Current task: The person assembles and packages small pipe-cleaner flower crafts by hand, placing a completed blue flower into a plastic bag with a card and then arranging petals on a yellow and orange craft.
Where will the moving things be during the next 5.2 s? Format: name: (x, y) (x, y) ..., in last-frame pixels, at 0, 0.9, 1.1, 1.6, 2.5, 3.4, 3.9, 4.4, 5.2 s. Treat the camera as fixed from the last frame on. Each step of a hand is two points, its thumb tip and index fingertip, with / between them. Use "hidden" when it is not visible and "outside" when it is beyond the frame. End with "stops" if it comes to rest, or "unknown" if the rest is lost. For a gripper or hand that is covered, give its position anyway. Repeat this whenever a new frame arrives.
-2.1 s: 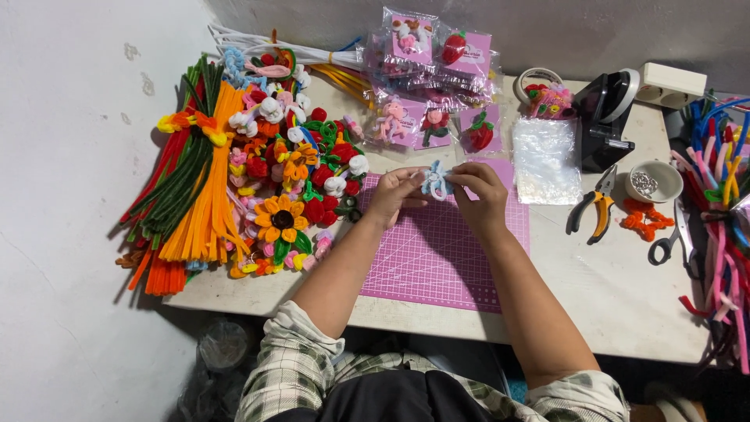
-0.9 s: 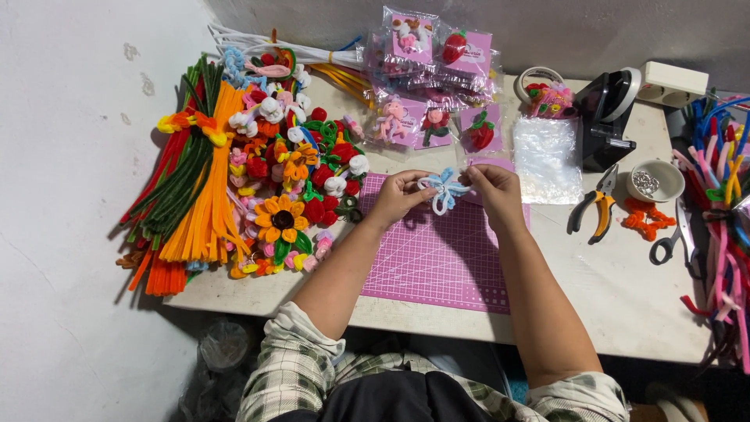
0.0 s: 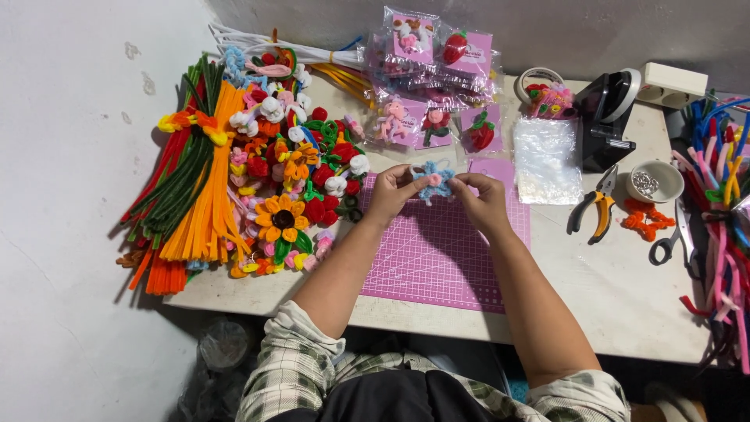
blue pipe-cleaner flower with pink center: (434, 182) (446, 224) stops
small clear plastic bag: (547, 161) (546, 150) (560, 145) (435, 177) (443, 183) (430, 187) stops
pink printed backing card: (493, 170) (493, 170) (493, 170) (493, 170) (493, 170) (485, 182) (500, 177) (520, 157) (487, 166)
left hand: (435, 177)/(428, 168) (441, 222)/(444, 204) (444, 201)/(443, 187) (405, 173)/(429, 151) (422, 176)/(420, 166) stops
right hand: (445, 181)/(445, 185) (544, 170)/(545, 164) (544, 150)/(546, 147) (456, 184)/(440, 171) (461, 170)/(477, 173) (482, 195)/(498, 167) (492, 190)/(518, 162) (539, 152)/(547, 146) (498, 166)/(510, 164)

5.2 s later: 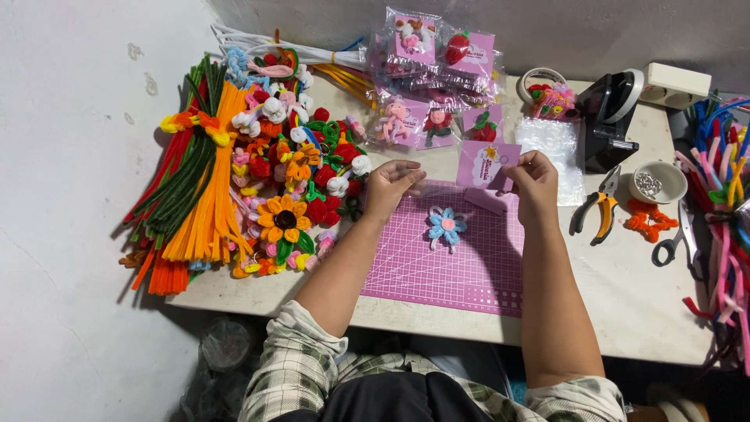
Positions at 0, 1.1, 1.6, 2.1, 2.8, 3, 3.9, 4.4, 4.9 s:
blue pipe-cleaner flower with pink center: (446, 225) (446, 225) (446, 225) (446, 225) (447, 228) (453, 228) (479, 175) (461, 184) (452, 181)
small clear plastic bag: (431, 188) (444, 191) (441, 190) (419, 160) (423, 164) (422, 163) (435, 180) (444, 188) (445, 188)
pink printed backing card: (487, 166) (442, 189) (436, 187) (412, 160) (416, 165) (414, 163) (428, 177) (433, 184) (434, 184)
left hand: (423, 171)/(418, 164) (438, 192)/(432, 180) (437, 192)/(433, 178) (412, 167)/(404, 159) (415, 166)/(408, 160) (413, 162)/(406, 157) (427, 178)/(421, 174) (434, 184)/(428, 178) (435, 188)/(429, 181)
right hand: (500, 166)/(511, 164) (457, 194)/(463, 186) (451, 193)/(457, 187) (460, 186)/(461, 181) (446, 238)/(446, 209) (453, 238)/(458, 215) (483, 178)/(494, 155) (472, 183)/(480, 179) (460, 183)/(468, 178)

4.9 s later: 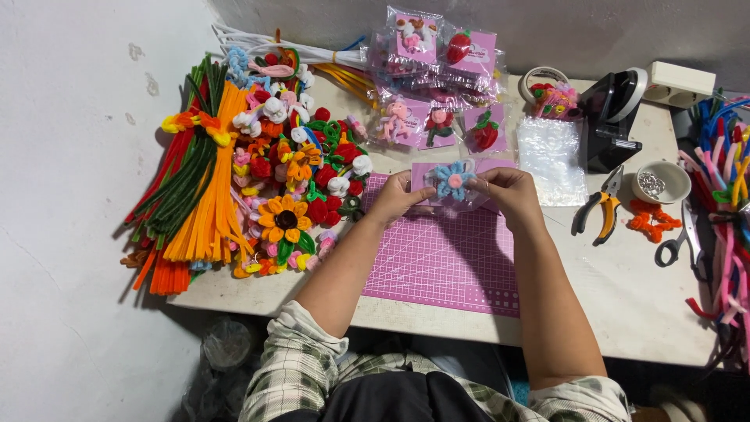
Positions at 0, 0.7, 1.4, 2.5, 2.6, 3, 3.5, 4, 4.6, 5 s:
blue pipe-cleaner flower with pink center: (454, 181) (445, 192) (439, 193) (447, 180) (448, 195) (441, 192) (442, 197) stops
pink printed backing card: (436, 184) (436, 191) (434, 191) (443, 178) (445, 195) stops
left hand: (436, 188)/(431, 181) (431, 192)/(427, 181) (436, 192)/(432, 181) (419, 168)/(430, 154) (423, 174)/(433, 164) (429, 171)/(435, 164) (424, 171)/(430, 173) (426, 171)/(426, 168) (424, 168)/(426, 172) (425, 171)/(428, 165)
right hand: (462, 183)/(470, 178) (462, 197)/(469, 192) (460, 198)/(462, 193) (466, 175)/(470, 172) (461, 186)/(466, 183) (460, 178)/(463, 174) (458, 179)/(461, 176) (463, 177)/(465, 175) (475, 170)/(491, 156) (471, 172)/(478, 153)

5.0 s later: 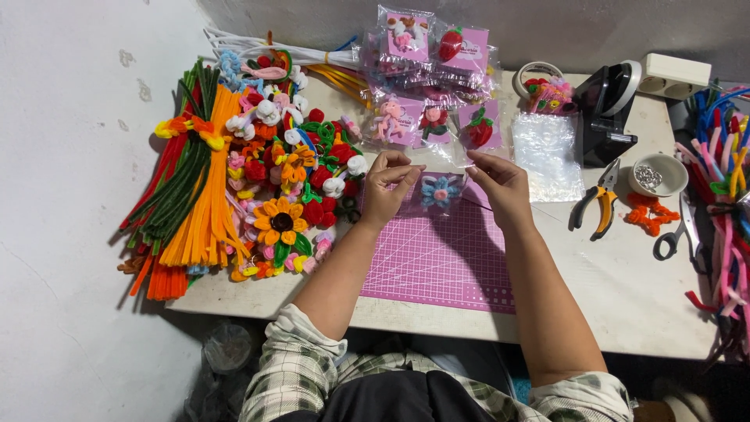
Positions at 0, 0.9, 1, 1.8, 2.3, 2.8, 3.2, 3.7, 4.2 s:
small clear plastic bag: (439, 191) (438, 195) (439, 194) (437, 198) (434, 203) (432, 170) (434, 162) (436, 165) (439, 167)
pink printed backing card: (439, 195) (438, 198) (439, 198) (437, 200) (434, 205) (435, 170) (434, 159) (436, 162) (439, 165)
left hand: (418, 170)/(421, 164) (421, 174)/(425, 172) (421, 172)/(424, 170) (417, 171)/(407, 149) (418, 171)/(407, 149) (402, 158)/(396, 139) (420, 177)/(396, 143) (426, 182)/(414, 156) (428, 183)/(419, 164)
right hand: (465, 170)/(471, 151) (465, 171)/(459, 170) (469, 171)/(464, 167) (463, 173)/(462, 168) (454, 184)/(455, 181) (463, 172)/(464, 170) (446, 184)/(449, 179) (448, 182)/(465, 156) (462, 181)/(467, 160)

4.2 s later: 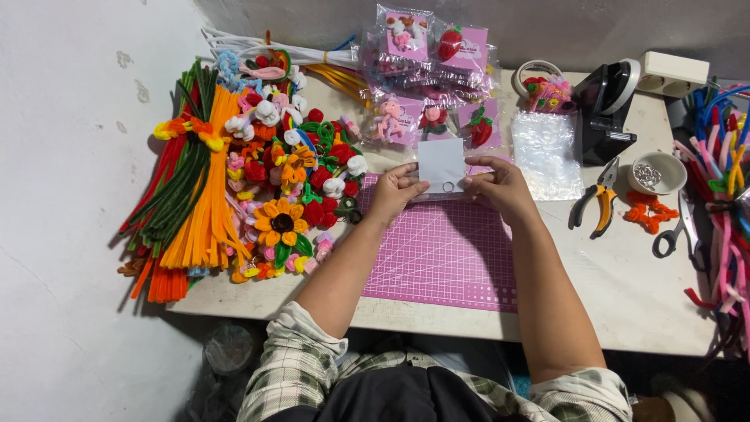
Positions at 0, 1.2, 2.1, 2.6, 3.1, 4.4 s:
left hand: (429, 184)/(420, 164) (425, 187)/(417, 166) (427, 187)/(420, 165) (423, 178)/(411, 160) (431, 182)/(417, 162) (404, 164)/(413, 156)
right hand: (464, 181)/(468, 160) (622, 114)/(623, 128) (612, 145)/(617, 146) (482, 159)/(488, 147) (435, 179)/(452, 163) (448, 177)/(453, 183)

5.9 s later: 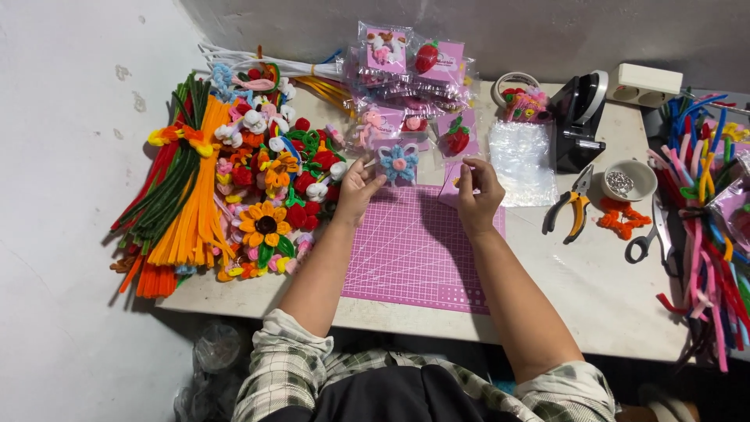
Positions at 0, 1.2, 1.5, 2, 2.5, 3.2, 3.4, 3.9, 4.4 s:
blue pipe-cleaner flower with pink center: (398, 164) (396, 37) (399, 47) stops
small clear plastic bag: (397, 163) (392, 42) (396, 51) stops
pink printed backing card: (397, 162) (393, 42) (396, 51) stops
small orange pipe-cleaner flower: (280, 169) (280, 169) (280, 169) (280, 169) (280, 169) (240, 139) (241, 140) (240, 153) hidden
yellow and orange pipe-cleaner craft: hidden hidden hidden hidden hidden (256, 187) (256, 187) (256, 190) (265, 148)
left hand: (387, 176)/(376, 152) (381, 49)/(356, 22) (371, 35)/(348, 16) (301, 125)/(300, 106) (254, 196)/(246, 159) (230, 144)/(223, 139) (228, 145)/(223, 138) (241, 197)/(255, 183) (280, 146)/(273, 147)

